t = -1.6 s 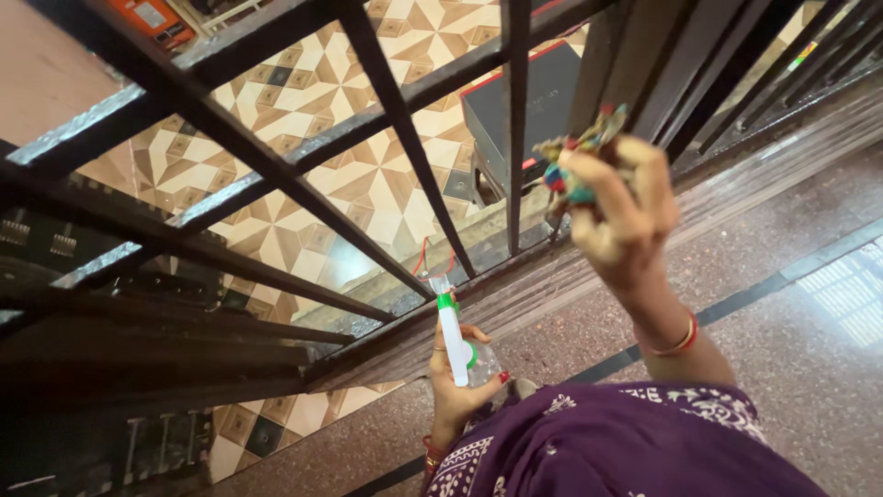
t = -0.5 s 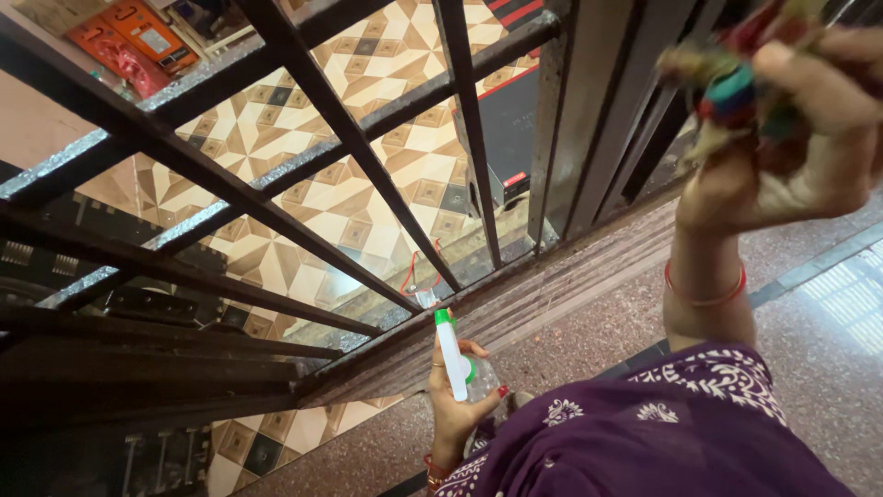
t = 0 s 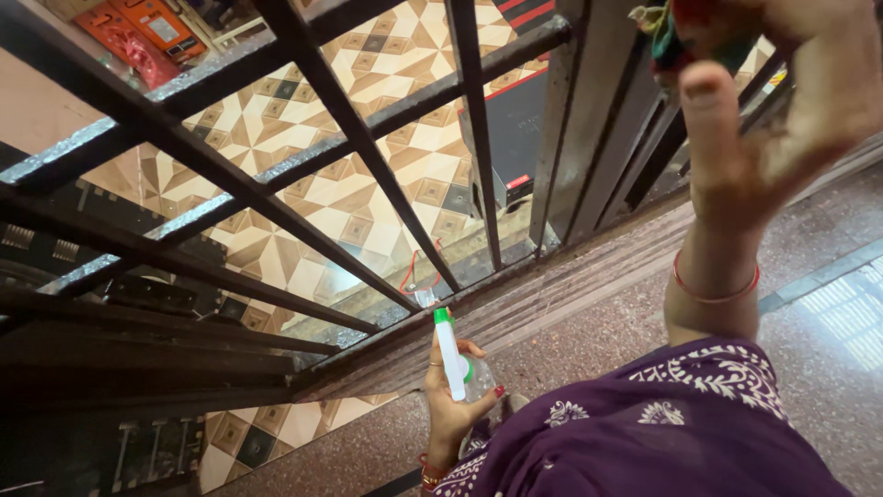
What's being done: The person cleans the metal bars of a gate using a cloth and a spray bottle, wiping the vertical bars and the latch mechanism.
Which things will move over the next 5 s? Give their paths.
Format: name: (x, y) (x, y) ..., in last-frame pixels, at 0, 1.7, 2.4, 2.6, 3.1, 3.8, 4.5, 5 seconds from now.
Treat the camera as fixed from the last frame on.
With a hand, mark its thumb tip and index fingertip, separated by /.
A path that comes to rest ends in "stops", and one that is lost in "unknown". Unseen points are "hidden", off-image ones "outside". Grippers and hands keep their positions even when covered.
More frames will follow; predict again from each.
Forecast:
clear spray bottle with white and green trigger head: (462, 369) (460, 370) (457, 372) (462, 368) (463, 368) (484, 366) (470, 360) (473, 360)
multicoloured cleaning cloth: (683, 34) hidden (628, 141) (641, 179) (663, 187) (770, 94) (652, 148) (623, 219)
left hand: (498, 390)/(467, 339) (499, 395)/(462, 330) (494, 399)/(472, 346) (500, 397)/(480, 347) (497, 398)/(478, 347) (518, 396)/(490, 309) (509, 390)/(484, 314) (507, 387)/(483, 314)

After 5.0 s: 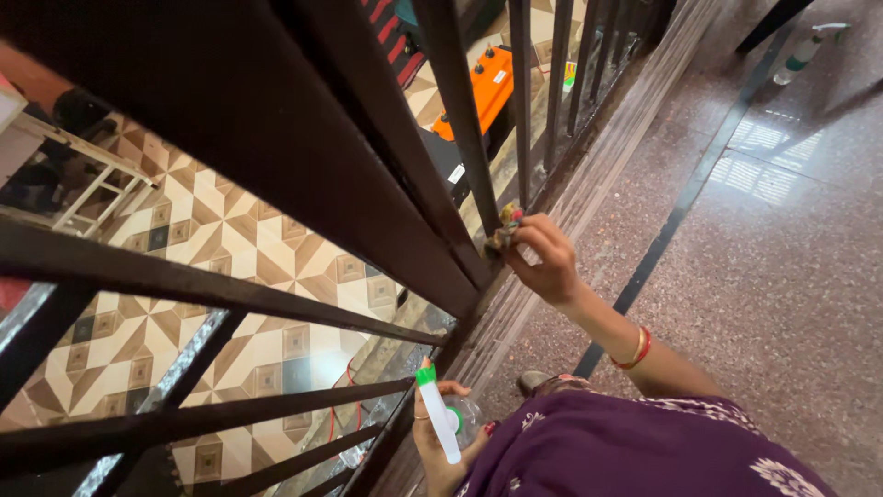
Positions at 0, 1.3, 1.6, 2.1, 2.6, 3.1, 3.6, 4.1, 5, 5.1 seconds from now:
clear spray bottle with white and green trigger head: (448, 420) (463, 425) (462, 439) (457, 452) (443, 456) (438, 430) (435, 432) (446, 422) (446, 394) (451, 387)
multicoloured cleaning cloth: (506, 231) (525, 161) (542, 91) (473, 59) (443, 91) (448, 239) (500, 53) (466, 100) (457, 114) (455, 102)
left hand: (491, 428)/(437, 371) (506, 432)/(440, 381) (500, 443)/(443, 392) (497, 450)/(433, 399) (485, 453)/(418, 403) (483, 431)/(410, 383) (478, 429)/(407, 385) (485, 423)/(423, 384) (484, 399)/(419, 340) (487, 391)/(422, 325)
right hand: (501, 239)/(509, 234) (518, 164)/(538, 159) (534, 99)/(555, 88) (433, 38)/(457, 46) (426, 100)/(454, 106) (443, 254)/(456, 245) (531, 57)/(538, 39) (456, 91)/(499, 65) (442, 126)/(469, 108) (437, 116)/(458, 108)

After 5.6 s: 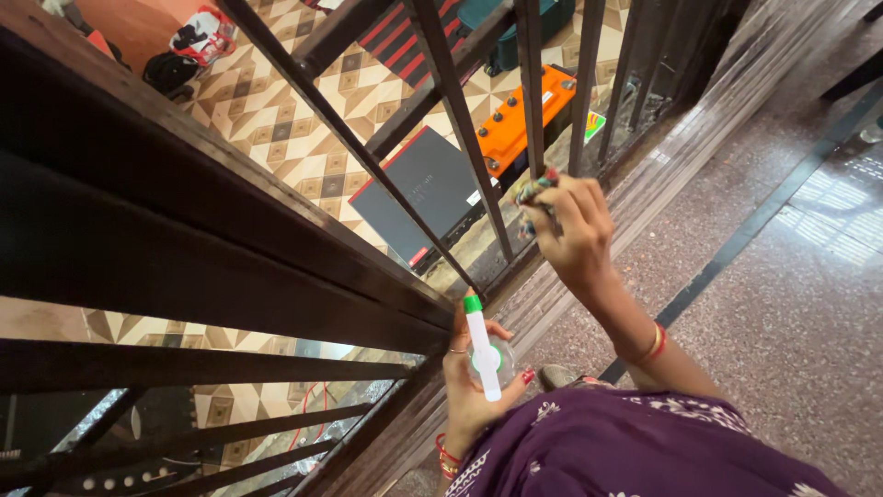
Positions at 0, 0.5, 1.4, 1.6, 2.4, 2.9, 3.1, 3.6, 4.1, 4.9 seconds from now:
clear spray bottle with white and green trigger head: (487, 358) (497, 369) (498, 370) (494, 371) (491, 374) (492, 377) (489, 379) (491, 373) (497, 369) (490, 374)
multicoloured cleaning cloth: (534, 196) (542, 224) (529, 206) (530, 204) (553, 230) (559, 144) (539, 145) (527, 177) (544, 234) (481, 176)
left hand: (524, 375)/(469, 292) (535, 390)/(487, 316) (536, 388)/(499, 330) (532, 389)/(493, 333) (531, 391)/(472, 324) (535, 394)/(472, 328) (533, 395)/(468, 329) (531, 390)/(465, 325) (535, 385)/(487, 328) (528, 392)/(479, 329)
right hand: (531, 203)/(543, 199) (542, 233)/(551, 227) (548, 242)/(520, 216) (548, 238)/(523, 219) (549, 238)/(548, 214) (577, 139)/(580, 124) (545, 131)/(563, 118) (525, 178)/(546, 173) (543, 244)/(550, 230) (487, 188)/(475, 175)

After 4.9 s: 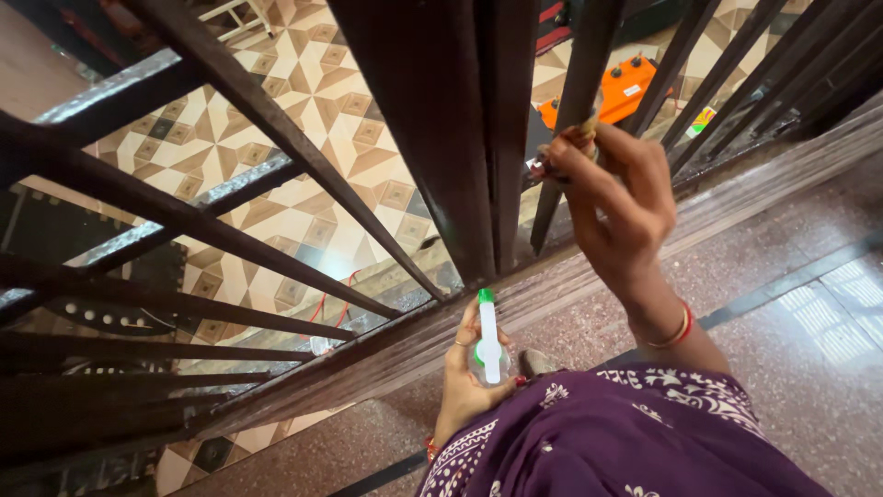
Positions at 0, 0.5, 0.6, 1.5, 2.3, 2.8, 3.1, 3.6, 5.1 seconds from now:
multicoloured cleaning cloth: (563, 149) (541, 227) (542, 230) (557, 202) (550, 240) (541, 223) (536, 213) (553, 259) (553, 252)
left hand: (521, 379)/(489, 304) (522, 380)/(500, 335) (524, 379)/(502, 334) (515, 384)/(490, 331) (512, 380)/(490, 343) (511, 381)/(492, 335) (513, 381)/(487, 317) (514, 381)/(497, 339) (521, 378)/(505, 341)
right hand: (561, 164)/(559, 146) (546, 231)/(537, 216) (545, 238)/(536, 223) (554, 213)/(566, 202) (558, 254)/(562, 235) (539, 241)/(523, 222) (540, 246)/(520, 227) (566, 269)/(554, 251) (559, 258)/(550, 246)

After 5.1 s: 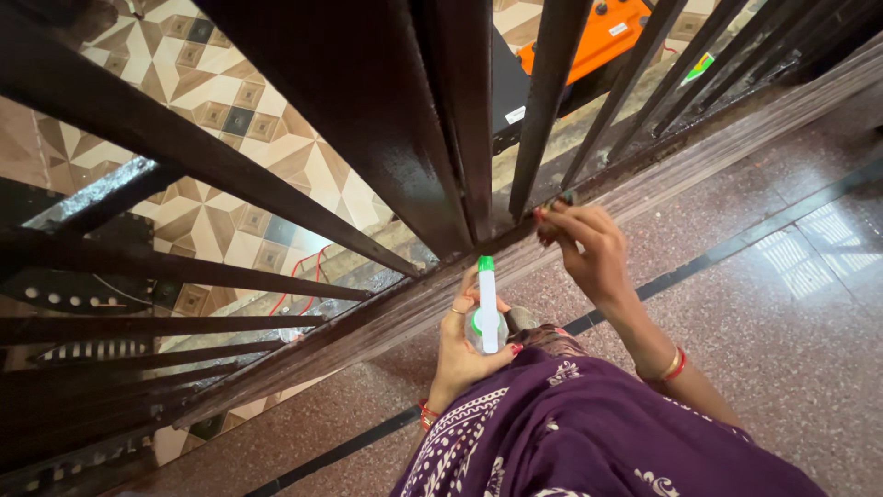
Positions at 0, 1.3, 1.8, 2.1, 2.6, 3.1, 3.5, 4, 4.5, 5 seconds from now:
clear spray bottle with white and green trigger head: (486, 319) (507, 311) (503, 308) (503, 309) (481, 313) (456, 315) (427, 328) (390, 341) (380, 348) (373, 353)
multicoloured cleaning cloth: (552, 218) (592, 180) (578, 187) (590, 192) (551, 211) (515, 189) (487, 91) (479, 174) (523, 145) (513, 123)
left hand: (515, 347)/(500, 309) (535, 338)/(505, 275) (532, 335)/(499, 265) (529, 334)/(497, 270) (510, 337)/(486, 294) (483, 342)/(451, 272) (459, 352)/(421, 270) (433, 357)/(395, 268) (415, 370)/(379, 275) (408, 374)/(381, 283)
right hand: (557, 224)/(549, 211) (608, 193)/(598, 173) (590, 200)/(578, 181) (595, 209)/(598, 184) (560, 218)/(556, 203) (526, 212)/(531, 193) (483, 119)/(501, 108) (480, 181)/(488, 179) (514, 167)/(526, 161) (491, 133)/(505, 141)

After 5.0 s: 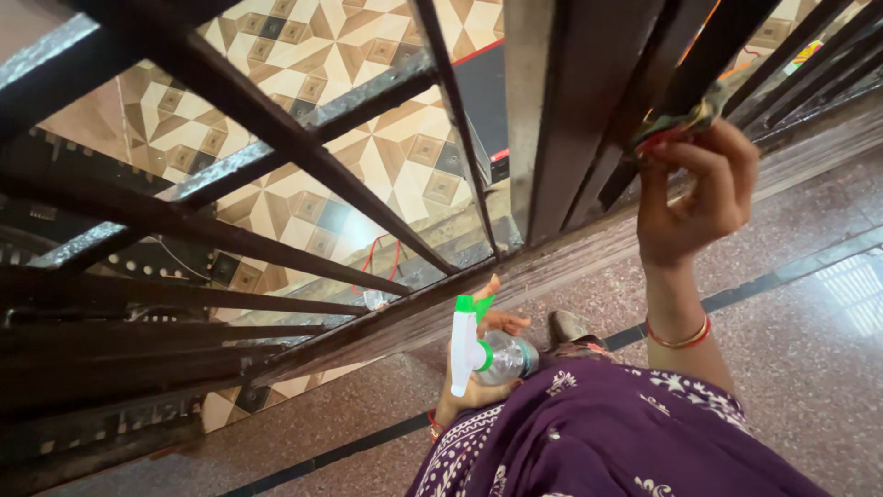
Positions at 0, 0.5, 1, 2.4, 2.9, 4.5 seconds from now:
clear spray bottle with white and green trigger head: (486, 355) (491, 349) (507, 340) (559, 331) (562, 340) (533, 317)
multicoloured cleaning cloth: (676, 127) (647, 164) (635, 174) (623, 208) (634, 206) (584, 171)
left hand: (523, 378)/(491, 285) (524, 380)/(495, 286) (545, 368)/(504, 281) (596, 347)/(547, 278) (600, 353)/(546, 282) (571, 327)/(525, 284)
right hand: (645, 138)/(666, 146) (635, 170)/(648, 165) (627, 179)/(638, 173) (617, 221)/(614, 206) (633, 211)/(640, 202) (585, 179)/(582, 171)

